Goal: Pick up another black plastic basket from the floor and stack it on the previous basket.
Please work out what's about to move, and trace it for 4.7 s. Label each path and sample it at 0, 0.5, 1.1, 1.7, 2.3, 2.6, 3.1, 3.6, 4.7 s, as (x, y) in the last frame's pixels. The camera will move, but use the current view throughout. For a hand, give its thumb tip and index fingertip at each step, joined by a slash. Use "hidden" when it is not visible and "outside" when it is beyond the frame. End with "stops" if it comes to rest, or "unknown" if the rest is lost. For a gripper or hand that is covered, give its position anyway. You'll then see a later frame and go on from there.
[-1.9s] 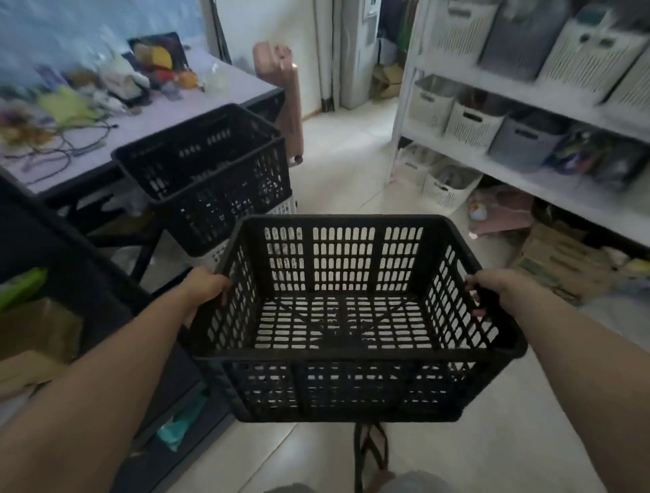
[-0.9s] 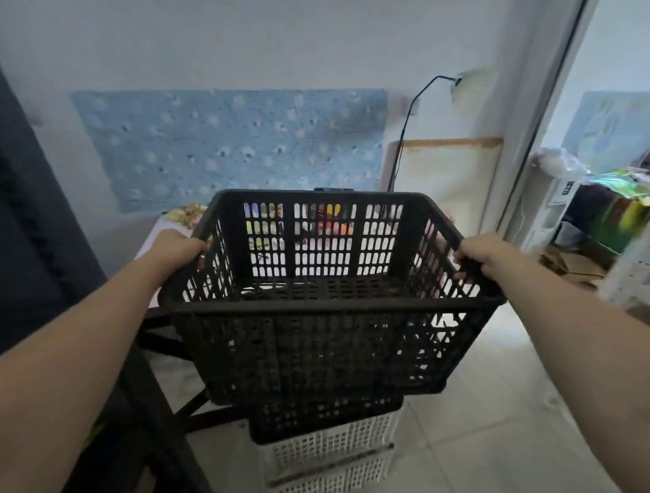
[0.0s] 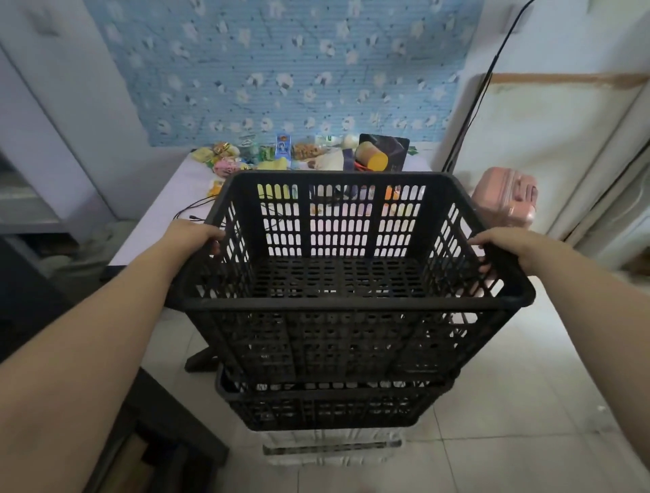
black plastic basket: (343, 280) (340, 285) (338, 289) (333, 278) (334, 281) (334, 285) (333, 292) (339, 323) (339, 323)
black plastic basket: (333, 401) (333, 401) (333, 401) (333, 401) (333, 401) (333, 401) (333, 401) (339, 371) (337, 362)
left hand: (224, 238)/(218, 245) (205, 245)/(209, 239) (174, 308)/(180, 312) (247, 405)/(228, 384) (258, 390)/(222, 379) (254, 391)/(218, 379) (261, 397)/(222, 382) (277, 421)/(250, 400) (280, 419)/(249, 399)
right hand: (469, 246)/(477, 254) (492, 276)/(490, 274) (496, 322)/(480, 330) (429, 405)/(452, 371) (424, 381)/(442, 356) (419, 390)/(441, 357) (418, 391)/(445, 359) (398, 413)/(411, 398) (391, 425)/(415, 390)

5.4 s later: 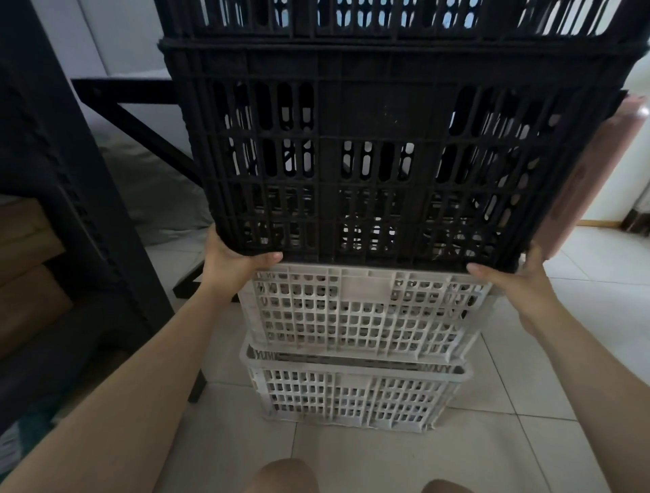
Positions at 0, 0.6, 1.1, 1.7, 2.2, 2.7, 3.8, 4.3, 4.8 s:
left hand: (283, 255)/(251, 225) (275, 248)/(243, 222) (271, 268)/(229, 230) (259, 258)/(244, 235) (261, 256)/(239, 231) (248, 211)/(234, 204) (248, 216)/(235, 214) (263, 320)/(232, 305) (288, 371)/(256, 320)
right hand: (469, 266)/(508, 230) (477, 250)/(508, 232) (465, 277)/(507, 240) (474, 267)/(496, 240) (476, 267)/(497, 241) (490, 234)/(496, 223) (495, 234)/(504, 237) (439, 334)/(471, 313) (416, 374)/(458, 334)

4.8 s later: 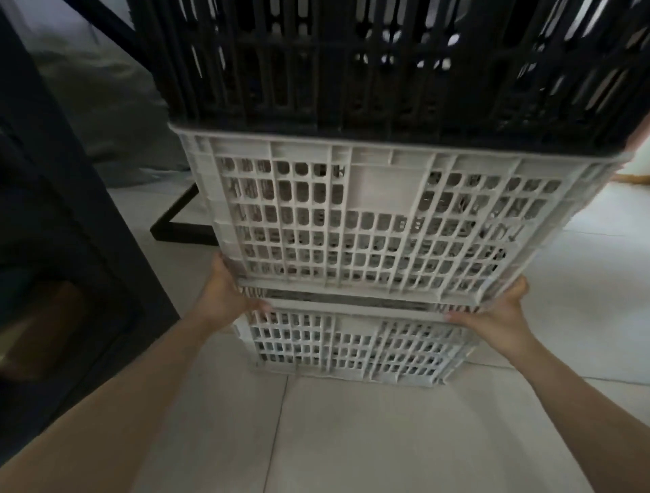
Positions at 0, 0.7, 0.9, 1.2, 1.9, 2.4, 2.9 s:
left hand: (276, 305)/(237, 244) (269, 305)/(228, 267) (271, 304)/(226, 268) (271, 304)/(226, 275) (272, 302)/(228, 272) (276, 291)/(233, 259) (246, 294)/(236, 267)
right hand: (441, 312)/(496, 268) (448, 318)/(506, 284) (448, 319)/(505, 289) (449, 321)/(503, 302) (449, 319)/(506, 302) (446, 305)/(500, 287) (465, 332)/(478, 298)

